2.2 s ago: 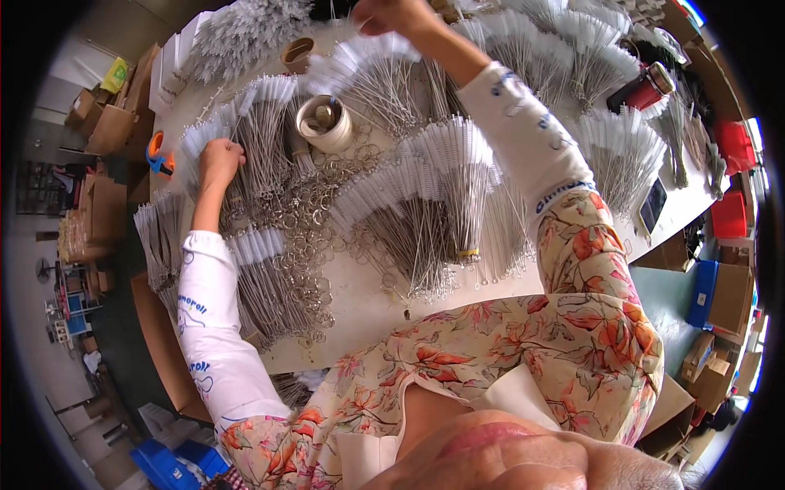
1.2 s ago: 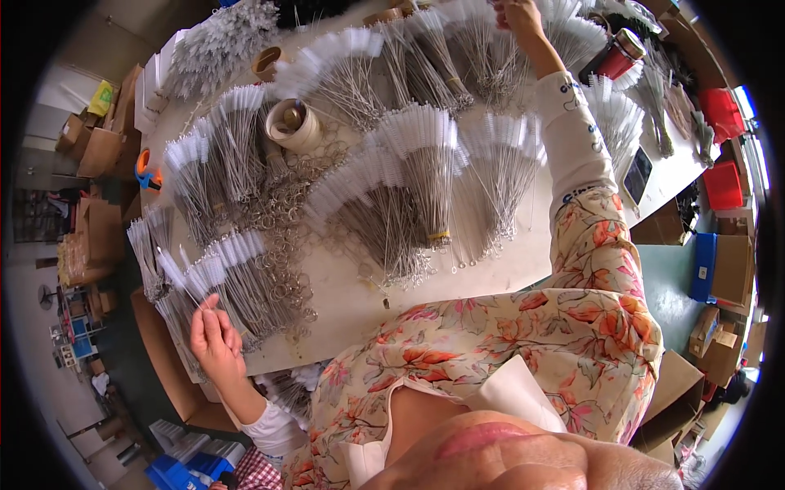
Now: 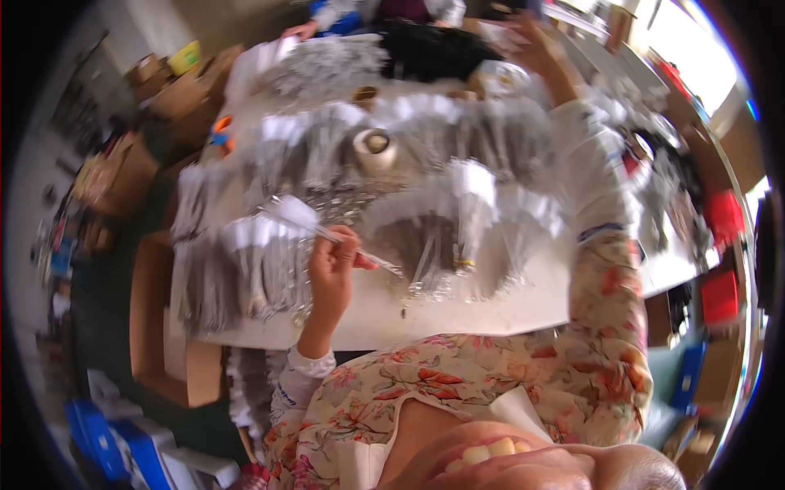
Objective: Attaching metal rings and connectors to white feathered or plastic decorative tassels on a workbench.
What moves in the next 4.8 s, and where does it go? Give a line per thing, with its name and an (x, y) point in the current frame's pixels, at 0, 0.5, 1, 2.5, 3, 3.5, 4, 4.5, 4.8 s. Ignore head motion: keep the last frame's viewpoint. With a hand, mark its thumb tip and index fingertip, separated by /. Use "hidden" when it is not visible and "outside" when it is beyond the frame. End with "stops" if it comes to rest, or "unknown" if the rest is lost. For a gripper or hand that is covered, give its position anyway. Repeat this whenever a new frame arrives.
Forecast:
bunch of white-tipped wire brushes: (329, 235) (324, 287) hidden (423, 278) (421, 289) (433, 281) (407, 293) (392, 300) (383, 304)
metal ring: hidden hidden hidden (347, 283) (347, 298) (343, 311) (330, 295) (342, 291) (349, 300)
left hand: (353, 239)/(355, 237) (323, 264)/(307, 271) (339, 312)/(243, 236) (334, 283)/(339, 275) (346, 304)/(349, 293) (338, 313)/(344, 296) (334, 304)/(323, 278) (342, 297)/(336, 277) (344, 301)/(345, 283)
right hand: (513, 28)/(506, 18) (325, 220)/(312, 240) (338, 295)/(328, 291) (357, 305)/(353, 297) (359, 321)/(354, 315) (367, 319)/(356, 311) (362, 301)/(361, 297) (352, 289)/(349, 290) (359, 298)/(358, 300)

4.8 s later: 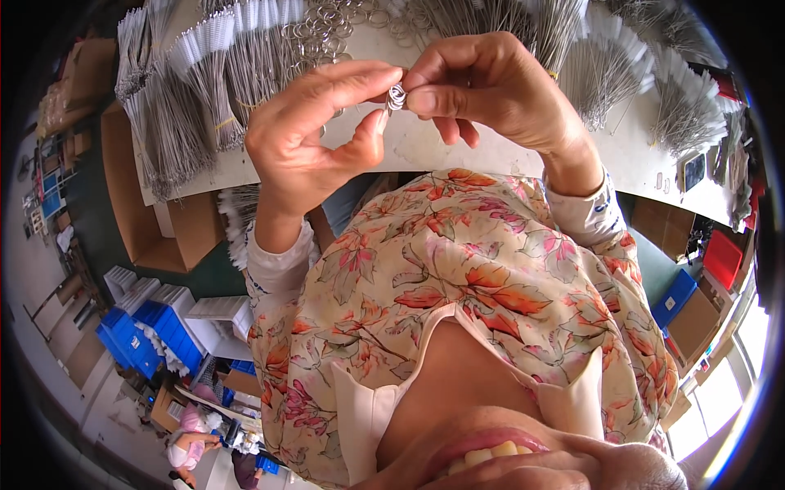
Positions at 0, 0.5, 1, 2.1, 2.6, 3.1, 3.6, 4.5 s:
bunch of white-tipped wire brushes: (454, 117) (425, 123) (483, 126) (466, 129) stops
metal ring: (390, 100) (388, 109) (373, 112) hidden (374, 107) (374, 107) (374, 107) hidden
bunch of white-tipped wire brushes: hidden hidden hidden hidden hidden hidden (183, 106) outside
left hand: (378, 102)/(388, 68) (378, 112)/(381, 77) (307, 45)/(296, 35) (185, 99)/(178, 109) (164, 118)/(166, 119) (167, 145)/(169, 129) (191, 115)/(209, 108) (445, 32)/(454, 16)
right hand: (414, 100)/(407, 102) (405, 99)/(397, 98) (390, 117)/(386, 110) outside (652, 85)/(654, 89) (670, 82)/(662, 83) (657, 86)/(662, 92) unknown

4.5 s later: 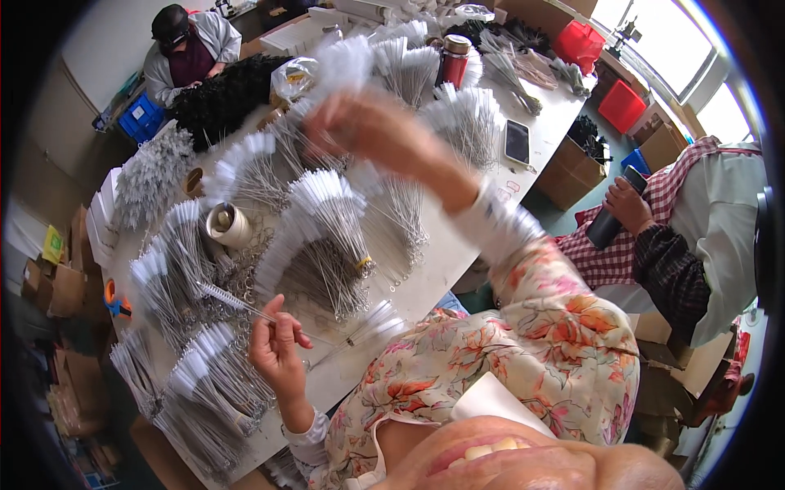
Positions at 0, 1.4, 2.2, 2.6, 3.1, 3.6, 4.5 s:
bunch of white-tipped wire brushes: (361, 336) (361, 336) (369, 330) (372, 327) (320, 358) (313, 345) (304, 338)
metal ring: hidden hidden hidden (300, 365) (285, 371) (256, 362) (239, 346)
bunch of white-tipped wire brushes: (260, 314) hidden (355, 312) (430, 285) (334, 348) (288, 345) (290, 338)
left hand: (284, 316)/(283, 301) (274, 317)/(253, 294) (361, 332)/(350, 320) (303, 369)/(299, 369) (291, 370)/(290, 359) (269, 357)/(248, 341) (246, 344)/(238, 319)
right hand: (327, 127)/(319, 128) (379, 109)/(360, 104) (371, 315)/(372, 323) (398, 302)/(392, 302) (323, 365)/(322, 364) (275, 340)/(279, 346) (260, 329)/(260, 332)

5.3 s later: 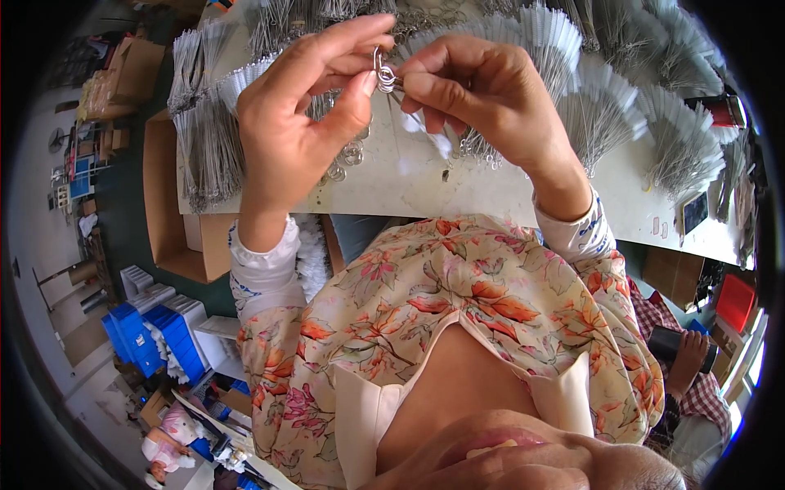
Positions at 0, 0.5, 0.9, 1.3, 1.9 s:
bunch of white-tipped wire brushes: (415, 125) (396, 118) (349, 163) hidden hidden
metal ring: (378, 65) (382, 83) (331, 105) hidden hidden
bunch of white-tipped wire brushes: (424, 125) (403, 117) (354, 159) hidden hidden
left hand: (363, 66)/(368, 27) (367, 85)/(376, 74) (310, 107)/(331, 98) (276, 231)/(289, 230) (351, 231)/(347, 217)
right hand: (411, 82)/(403, 91) (405, 88)/(398, 90) (363, 129)/(357, 120) (396, 174)/(388, 167) (423, 156)/(419, 153)

